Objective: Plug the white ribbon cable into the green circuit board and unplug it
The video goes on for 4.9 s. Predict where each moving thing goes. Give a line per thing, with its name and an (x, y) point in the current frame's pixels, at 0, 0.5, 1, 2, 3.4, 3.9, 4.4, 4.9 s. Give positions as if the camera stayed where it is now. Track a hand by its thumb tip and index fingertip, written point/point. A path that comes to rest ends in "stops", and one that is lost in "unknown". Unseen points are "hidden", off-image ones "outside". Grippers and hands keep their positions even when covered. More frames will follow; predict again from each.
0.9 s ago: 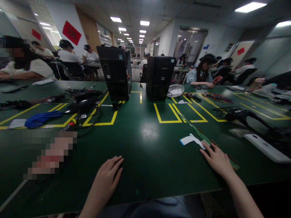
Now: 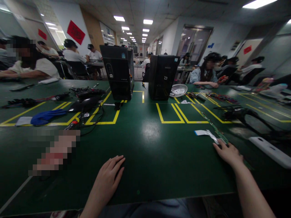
long green circuit board: (219, 133) (219, 134) (219, 134) (219, 134) (199, 139) (169, 146) (168, 143) hidden
white ribbon cable: (206, 133) (208, 141) (169, 151) (134, 163) (135, 162) (134, 163) (134, 163) (127, 164)
left hand: (122, 168)/(126, 158) (122, 168)/(126, 158) (123, 168)/(127, 158) (134, 176)/(139, 168) (133, 176)/(139, 168) (133, 175)/(139, 168) (133, 176)/(140, 168) (127, 180)/(133, 169)
right hand: (215, 141)/(219, 140) (214, 142)/(219, 143) (177, 155)/(175, 143) (212, 146)/(222, 144) (208, 158)/(204, 149) (197, 159)/(192, 148) (180, 152)/(176, 141) unknown

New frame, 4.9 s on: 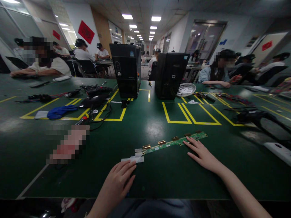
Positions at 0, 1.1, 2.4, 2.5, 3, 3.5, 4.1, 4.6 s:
white ribbon cable: (133, 160) (147, 165) (146, 177) (145, 177) (141, 152) (141, 152) (141, 151) (155, 149)
left hand: (133, 176)/(138, 166) (146, 179)/(152, 172) (158, 162)/(158, 150) stops

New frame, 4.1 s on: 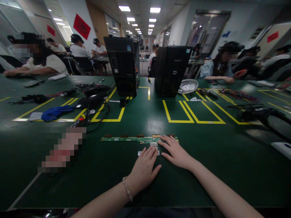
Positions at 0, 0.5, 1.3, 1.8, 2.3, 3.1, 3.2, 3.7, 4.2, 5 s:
long green circuit board: (140, 140) (139, 140) (139, 139) (139, 139) (139, 140) (139, 140) (140, 141) (142, 141) (191, 145) (227, 140)
white ribbon cable: (140, 154) (155, 151) (144, 170) (144, 176) (144, 175) (144, 165) (144, 164) (144, 162) (178, 154) (212, 143)
left hand: (160, 165)/(159, 151) (159, 166)/(160, 151) (155, 163)/(158, 151) (157, 166)/(159, 151) (156, 162)/(158, 151) (147, 155)/(152, 147) (143, 158)/(147, 150) (127, 168)/(131, 159) stops

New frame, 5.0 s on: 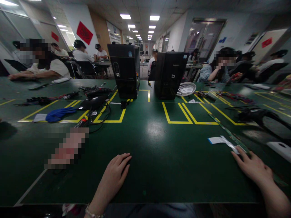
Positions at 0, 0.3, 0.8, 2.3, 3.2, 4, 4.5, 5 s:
long green circuit board: (223, 139) (235, 138) (237, 140) (237, 140) (227, 144) (159, 136) (137, 140) (138, 140)
white ribbon cable: (210, 143) (222, 139) (222, 142) (143, 158) stops
left hand: (127, 165)/(132, 157) (128, 165)/(132, 156) (128, 165)/(132, 156) (146, 171)/(151, 161) (146, 170)/(151, 162) (146, 171)/(151, 162) (146, 171)/(151, 162) (151, 171)/(154, 159)

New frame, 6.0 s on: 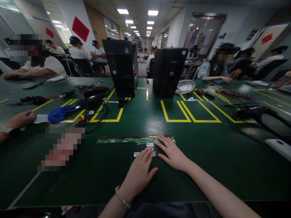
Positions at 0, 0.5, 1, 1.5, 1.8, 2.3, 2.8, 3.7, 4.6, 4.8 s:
long green circuit board: (136, 141) (136, 141) (136, 141) (136, 141) (136, 140) (136, 140) (136, 140) (158, 138) (214, 132) (224, 131)
white ribbon cable: (138, 154) (138, 154) (138, 154) (138, 154) (151, 151) (152, 151) (143, 164) (150, 156) (202, 135) (210, 131)
left hand: (156, 168)/(154, 152) (158, 168)/(155, 152) (159, 167)/(155, 151) (158, 166)/(155, 150) (155, 165)/(155, 150) (158, 166)/(154, 149) (148, 153)/(151, 145) (122, 162)/(124, 156) stops

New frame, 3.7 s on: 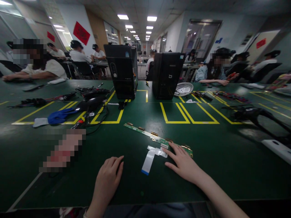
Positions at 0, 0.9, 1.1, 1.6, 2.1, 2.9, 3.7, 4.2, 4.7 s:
long green circuit board: (157, 139) (213, 133) (221, 132) (221, 131) (221, 133) (222, 134) (226, 132) (229, 134) (231, 137)
white ribbon cable: (150, 157) (200, 136) (209, 133) (210, 132) (208, 134) (209, 136) (217, 136) (217, 134) (203, 138)

